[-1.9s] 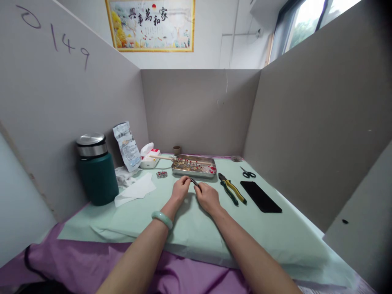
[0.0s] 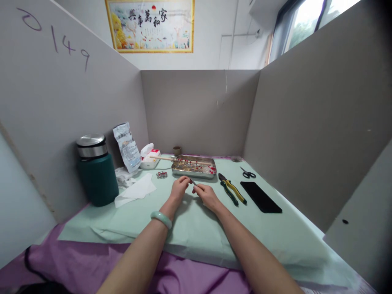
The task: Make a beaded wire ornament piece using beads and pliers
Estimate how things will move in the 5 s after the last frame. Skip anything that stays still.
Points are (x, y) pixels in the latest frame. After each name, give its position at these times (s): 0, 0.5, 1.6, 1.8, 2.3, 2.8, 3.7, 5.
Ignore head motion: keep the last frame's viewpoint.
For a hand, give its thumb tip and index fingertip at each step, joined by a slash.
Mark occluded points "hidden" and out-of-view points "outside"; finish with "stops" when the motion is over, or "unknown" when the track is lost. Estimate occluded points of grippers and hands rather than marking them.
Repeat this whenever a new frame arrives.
right hand: (195, 187)/(193, 194) (195, 187)/(195, 193) (197, 187)/(198, 189) (197, 187)/(198, 189) (197, 187)/(199, 189) (198, 187)/(201, 188) stops

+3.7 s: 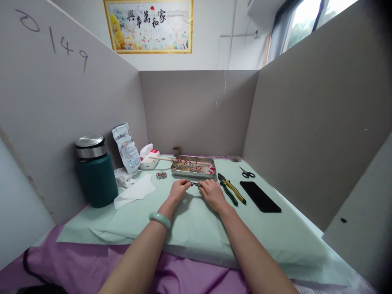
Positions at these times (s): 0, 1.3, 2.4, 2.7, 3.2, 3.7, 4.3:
right hand: (199, 188)/(198, 185) (197, 186)/(200, 186) (198, 188)/(195, 195) (197, 187)/(195, 193) (196, 190)/(193, 196) (197, 187)/(196, 192) (199, 186)/(198, 191)

